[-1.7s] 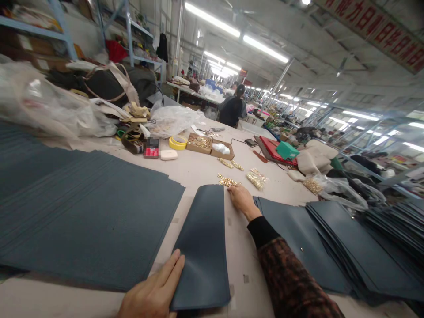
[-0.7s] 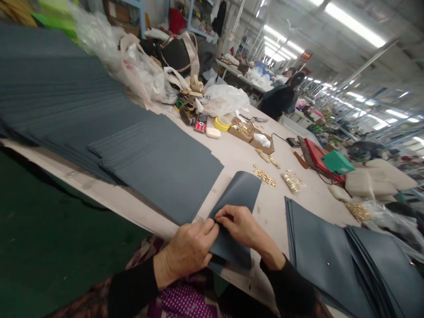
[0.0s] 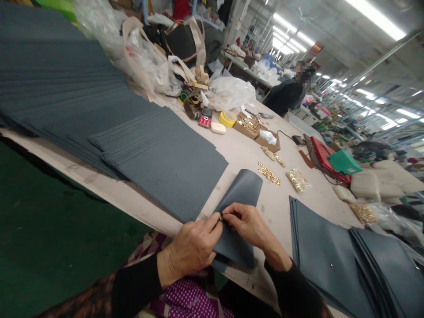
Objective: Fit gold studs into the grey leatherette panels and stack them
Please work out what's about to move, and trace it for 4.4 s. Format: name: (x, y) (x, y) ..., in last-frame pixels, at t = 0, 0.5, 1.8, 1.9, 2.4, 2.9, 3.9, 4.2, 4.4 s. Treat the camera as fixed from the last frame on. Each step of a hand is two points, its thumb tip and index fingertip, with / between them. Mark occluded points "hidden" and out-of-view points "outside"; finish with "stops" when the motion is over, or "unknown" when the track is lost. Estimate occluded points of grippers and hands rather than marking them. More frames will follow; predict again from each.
grey leatherette panel: (240, 210) (238, 212) (240, 211) (238, 210) (255, 206) (259, 210) (357, 243) (337, 250) (337, 250)
handful of gold studs: hidden hidden hidden (225, 213) (232, 219) (239, 225) (235, 214) (232, 211) (231, 213)
gold stud: (221, 217) hidden hidden hidden (239, 211) (278, 221) (355, 239) (343, 251) (336, 258)
left hand: (205, 245)/(220, 225) (207, 246)/(222, 229) (204, 234)/(225, 227) (207, 229)/(228, 219) (245, 237)/(256, 231) (250, 224)/(253, 215) (250, 219)/(247, 216) stops
right hand: (225, 216)/(222, 220) (225, 216)/(223, 219) (222, 211)/(223, 210) (243, 194)/(242, 195) (262, 226)/(254, 219) (286, 225)/(278, 211) (416, 269)/(417, 264) (342, 260)/(340, 249) (268, 229)/(255, 214)

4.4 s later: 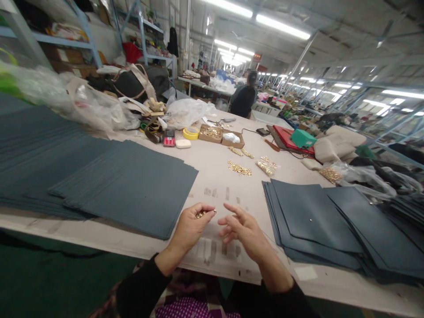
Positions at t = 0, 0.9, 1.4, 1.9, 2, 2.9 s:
handful of gold studs: (200, 214) (186, 215) (186, 219) (184, 220) (185, 220) (151, 224)
left hand: (214, 212)/(215, 210) (184, 218)/(183, 194) (183, 223)/(183, 197) (182, 223)/(180, 197) (182, 223)/(181, 197) (155, 209)/(161, 198)
right hand: (225, 214)/(222, 207) (190, 216)/(186, 212) (188, 220)/(186, 219) (187, 218)/(186, 217) (187, 217)/(186, 216) (178, 203)/(176, 204)

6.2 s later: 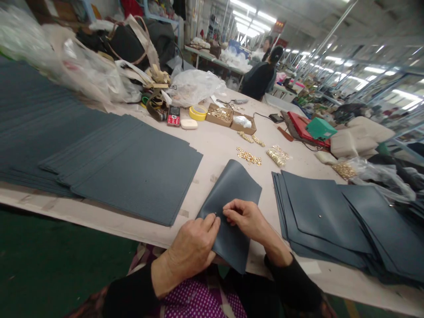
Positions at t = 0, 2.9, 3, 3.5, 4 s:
grey leatherette panel: (232, 212) (342, 213) (332, 212) (317, 209) (317, 209)
handful of gold studs: hidden (211, 224) (207, 219) (199, 230) (148, 246)
left hand: (205, 245)/(218, 220) (216, 225)/(218, 210) (213, 222)/(216, 206) (199, 234)/(200, 199) (156, 246)/(162, 216)
right hand: (224, 212)/(223, 215) (309, 224)/(308, 210) (316, 226)/(311, 212) (246, 226)/(241, 216) (167, 220)/(162, 223)

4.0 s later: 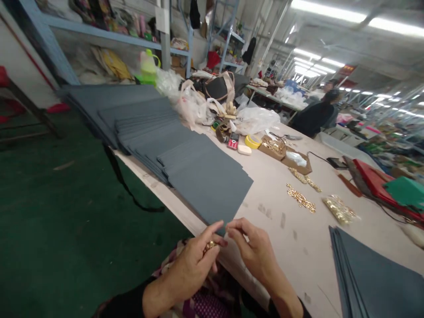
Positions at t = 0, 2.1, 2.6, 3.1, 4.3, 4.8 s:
grey leatherette panel: (209, 181) (260, 222) (261, 224) (262, 226) (266, 218) (274, 227)
left hand: (218, 248)/(221, 224) (225, 238)/(244, 220) unknown
right hand: (230, 230)/(226, 231) (257, 216)/(255, 219) (306, 205)/(299, 205) (305, 202)/(299, 203) (244, 223)/(247, 227) (273, 230)/(286, 214)

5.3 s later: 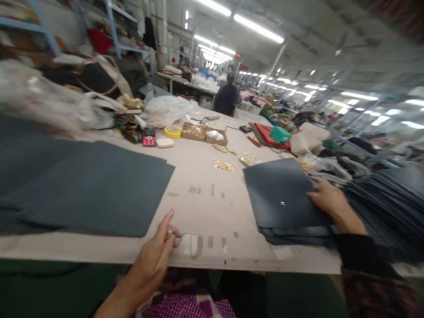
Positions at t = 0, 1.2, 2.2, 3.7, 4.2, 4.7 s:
grey leatherette panel: (284, 194) (282, 203) stops
grey leatherette panel: (103, 188) (103, 188) (117, 234) (192, 213) (192, 211) (192, 209)
handful of gold studs: (170, 233) hidden (65, 294) hidden hidden hidden
left hand: (168, 236)/(169, 214) (144, 244)/(136, 215) (91, 264)/(107, 247) (162, 249)/(179, 223) unknown
right hand: (307, 192)/(311, 182) (149, 238)/(138, 235) (150, 236)/(145, 240) (227, 181)/(225, 178) (226, 173)/(229, 172) (218, 176)/(217, 178)

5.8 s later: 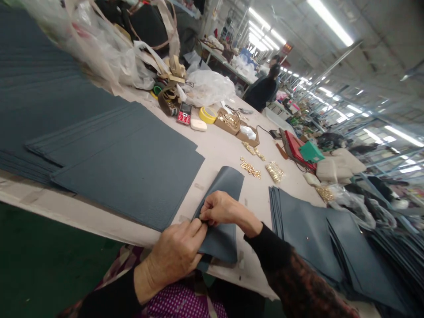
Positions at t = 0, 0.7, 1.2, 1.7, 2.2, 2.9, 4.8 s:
grey leatherette panel: (220, 212) (254, 228) (312, 233) (305, 232) (343, 257) stops
grey leatherette panel: (136, 166) (136, 166) (136, 166) (136, 166) (136, 166) (136, 166) (172, 228)
handful of gold studs: hidden hidden hidden hidden (218, 235) (130, 241) hidden
gold stud: hidden (220, 224) (310, 238) (306, 237) (313, 245) stops
right hand: (204, 218)/(204, 221) (241, 224)/(249, 200) (342, 247)/(342, 234) (324, 242)/(320, 236) (233, 240)/(225, 232) (135, 240)/(116, 248) (168, 236)/(169, 238)

